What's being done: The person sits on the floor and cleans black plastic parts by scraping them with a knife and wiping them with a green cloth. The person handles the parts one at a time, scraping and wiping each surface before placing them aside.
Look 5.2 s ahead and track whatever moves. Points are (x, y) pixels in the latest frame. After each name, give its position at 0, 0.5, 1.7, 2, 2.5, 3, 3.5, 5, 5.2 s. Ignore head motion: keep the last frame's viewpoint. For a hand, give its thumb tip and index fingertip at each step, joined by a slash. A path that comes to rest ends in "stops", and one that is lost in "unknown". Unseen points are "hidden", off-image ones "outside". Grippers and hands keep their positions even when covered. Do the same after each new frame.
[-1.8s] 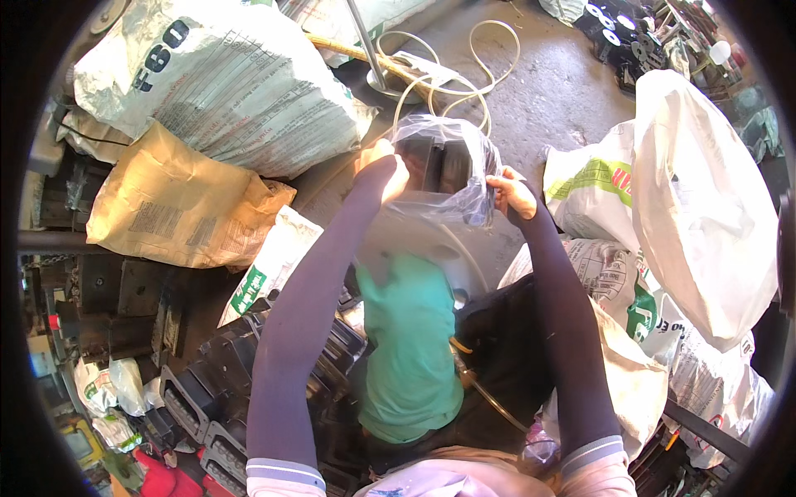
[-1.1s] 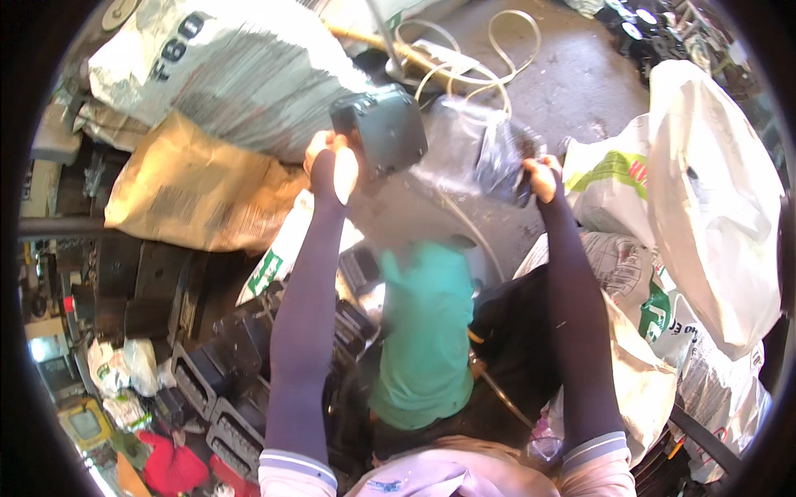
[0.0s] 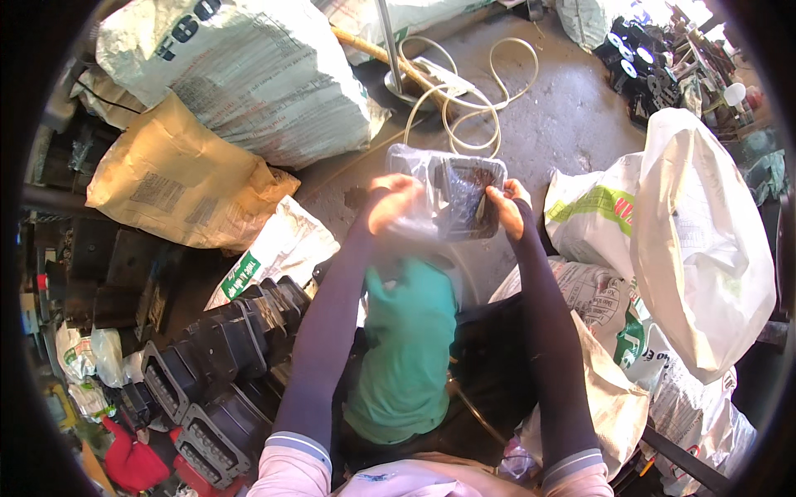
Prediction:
clear plastic bag: (442, 193) (473, 199) (458, 195) (457, 189) (407, 140) (85, 113) (117, 120) hidden hidden
black plastic housing: (470, 198) (408, 200) (330, 283) (329, 274) (326, 276) stops
clear plastic bag: hidden hidden hidden hidden hidden hidden hidden (612, 206) (632, 214)
left hand: (418, 189)/(422, 187) (379, 192)/(370, 193) (317, 292)/(319, 291) (339, 254)/(326, 250) (369, 152)/(364, 148) (87, 152)/(82, 137) (108, 152)/(123, 151) (520, 287)/(524, 262) (530, 286)/(532, 261)
right hand: (488, 188)/(494, 185) (508, 187)/(508, 197) (499, 184)/(500, 194) (493, 179)/(494, 187) (490, 180)/(490, 177) (478, 198)/(483, 192) (482, 204)/(489, 195) (622, 201)/(623, 210) (645, 205)/(641, 216)

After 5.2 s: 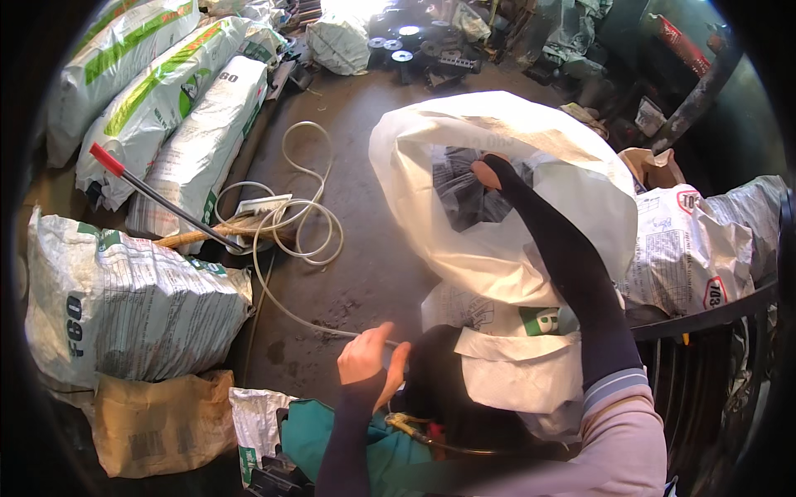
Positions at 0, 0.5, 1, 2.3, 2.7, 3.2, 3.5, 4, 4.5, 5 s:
clear plastic bag: (470, 186) (536, 123) (335, 168) (339, 336) (338, 341) (321, 334) (316, 327) (320, 334) (330, 342) (341, 280)
black plastic housing: hidden (521, 160) (305, 235) (341, 348) (340, 344) (328, 328) (328, 322) (326, 334) (324, 347) (248, 358)
left hand: (403, 347)/(390, 328) (393, 336)/(381, 317) (254, 298)/(260, 276) (305, 342)/(302, 330) (291, 350)/(295, 342) (289, 330)/(287, 327) (279, 335)/(279, 333) (299, 381)/(300, 366) (293, 380)/(298, 372) (232, 384)/(241, 390)
right hand: (473, 169)/(480, 178) (597, 75)/(594, 89) (419, 91)/(409, 109) (343, 263)/(327, 277) (346, 266)/(332, 286) (346, 290)/(332, 302) (340, 296)/(328, 302) (344, 297)/(339, 299) (346, 305)/(337, 301) (369, 277)/(364, 262)

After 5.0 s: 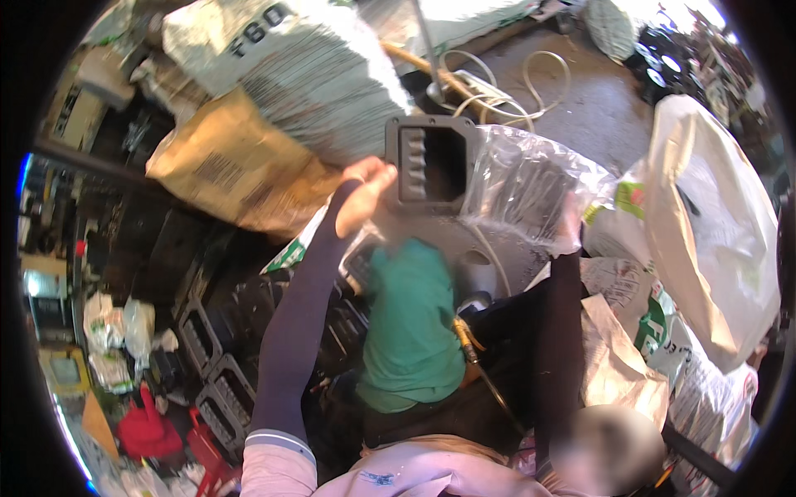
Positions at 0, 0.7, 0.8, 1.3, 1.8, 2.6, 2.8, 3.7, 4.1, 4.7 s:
clear plastic bag: (529, 184) (533, 175) (532, 176) (534, 180) (528, 187) (522, 188) (516, 188) (521, 191) (545, 188) (541, 188)
black plastic housing: (430, 164) (367, 232) (361, 234) (398, 169) (372, 182) (376, 260) (370, 259) (370, 259) (370, 259) hidden
black plastic housing: (529, 196) (550, 185) (549, 186) (548, 185) (543, 190) (534, 193) (528, 193) (503, 189) (377, 166) (360, 253)
left hand: (391, 171)/(390, 184) (360, 245)/(357, 248) (369, 245)/(362, 247) (401, 190)/(394, 187) (377, 201)/(369, 201) (388, 279)/(384, 276) (396, 250)/(391, 245) (483, 187)/(474, 177) (380, 171)/(343, 154) (370, 265)/(361, 254)
right hand: (552, 201)/(554, 188) (576, 197)/(564, 192) (577, 197)/(563, 192) (578, 200)/(565, 197) (576, 197)/(561, 198) (572, 200)/(558, 201) (567, 197)/(552, 191) (554, 197)/(538, 196) (589, 211)/(574, 203) (588, 207)/(571, 197)

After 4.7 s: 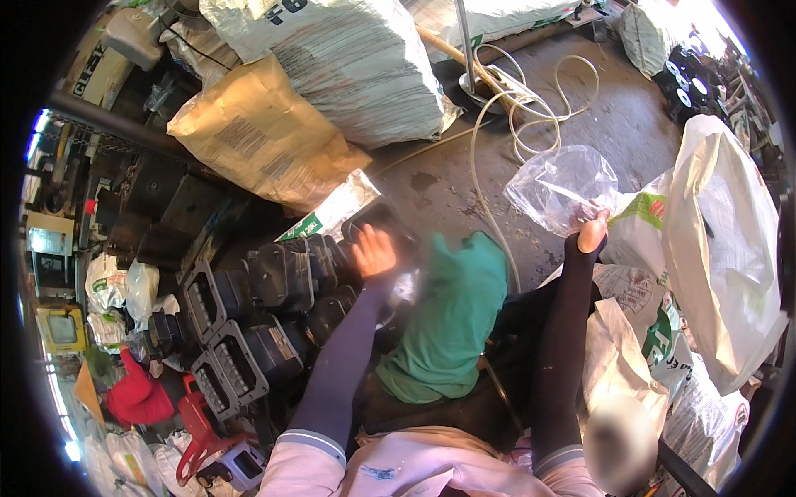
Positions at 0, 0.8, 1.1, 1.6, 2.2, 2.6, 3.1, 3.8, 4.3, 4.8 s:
clear plastic bag: (563, 189) (534, 151) (420, 70) (167, 53) hidden hidden hidden hidden hidden hidden
clear plastic bag: hidden hidden hidden hidden hidden hidden hidden (676, 242) (687, 230) (740, 207)
left hand: (385, 246)/(377, 234) (499, 174)/(498, 146) (369, 78)/(367, 73) (164, 86)/(156, 78) (210, 119)/(206, 117) (194, 107)/(190, 100) (538, 230)/(553, 201) (560, 266)/(565, 244) (562, 261)/(566, 238) (580, 241)/(580, 219)
right hand: (607, 213)/(592, 201) (569, 171)/(553, 165) (548, 189)/(540, 189) (549, 208)/(549, 208) (532, 215)/(535, 214) (547, 195)/(559, 181) (659, 234)/(668, 234) (688, 238)/(699, 229) (707, 236)/(713, 234) (774, 202)/(764, 203)

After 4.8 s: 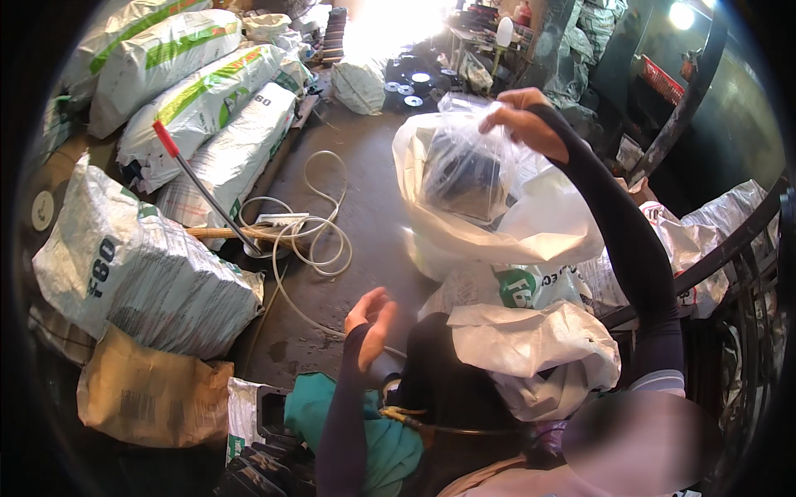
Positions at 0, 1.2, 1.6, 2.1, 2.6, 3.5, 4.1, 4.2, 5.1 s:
clear plastic bag: (470, 159) (336, 263) (340, 268) (139, 300) (62, 381) hidden hidden hidden hidden
black plastic housing: (463, 184) (338, 291) (356, 302) (356, 288) (352, 286) (264, 308) (240, 264) (274, 292) (283, 400)
left hand: (392, 305)/(382, 289) (296, 292)/(304, 285) (290, 287)/(299, 281) (98, 322)/(100, 319) unknown
right hand: (493, 119)/(487, 129) (350, 251)/(349, 256) (364, 269)/(357, 266) (377, 271)/(376, 277) (381, 272)/(378, 274) (293, 297)/(291, 296) (362, 270)/(359, 270) (375, 300)/(375, 302) (403, 266)/(396, 262)

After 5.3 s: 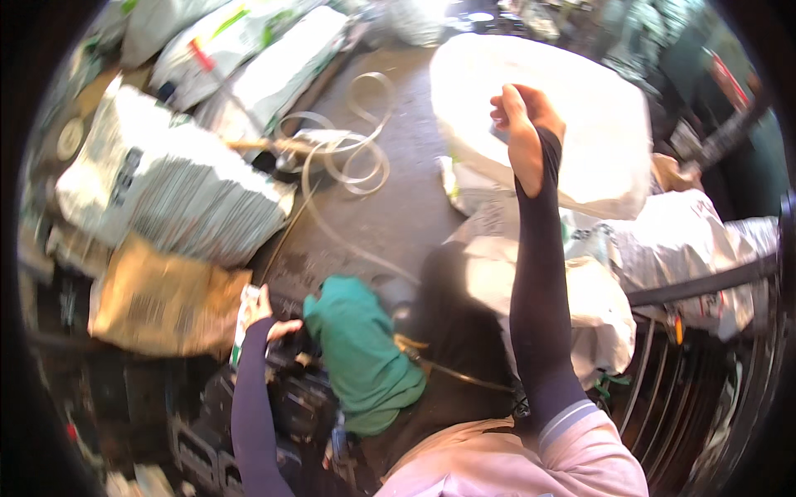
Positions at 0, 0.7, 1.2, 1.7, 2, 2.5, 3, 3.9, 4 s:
black plastic housing: hidden hidden (513, 150) (515, 114) (322, 110) (257, 322) (266, 326) (258, 326) (258, 326)
left hand: (296, 327)/(263, 283) (393, 244)/(374, 225) (393, 244)/(375, 226) (398, 238)/(381, 221) (258, 221)/(244, 212) (142, 283)/(140, 281) (170, 281)/(166, 278) (370, 366)/(335, 338) (326, 347)/(286, 332)
right hand: (508, 94)/(504, 92) (501, 159)/(505, 151) (528, 144)/(531, 145) (561, 81)/(568, 88) (447, 56)/(444, 58) (276, 290)/(278, 293) (293, 277)/(298, 267) (404, 359)/(407, 347) (402, 351)/(407, 339)

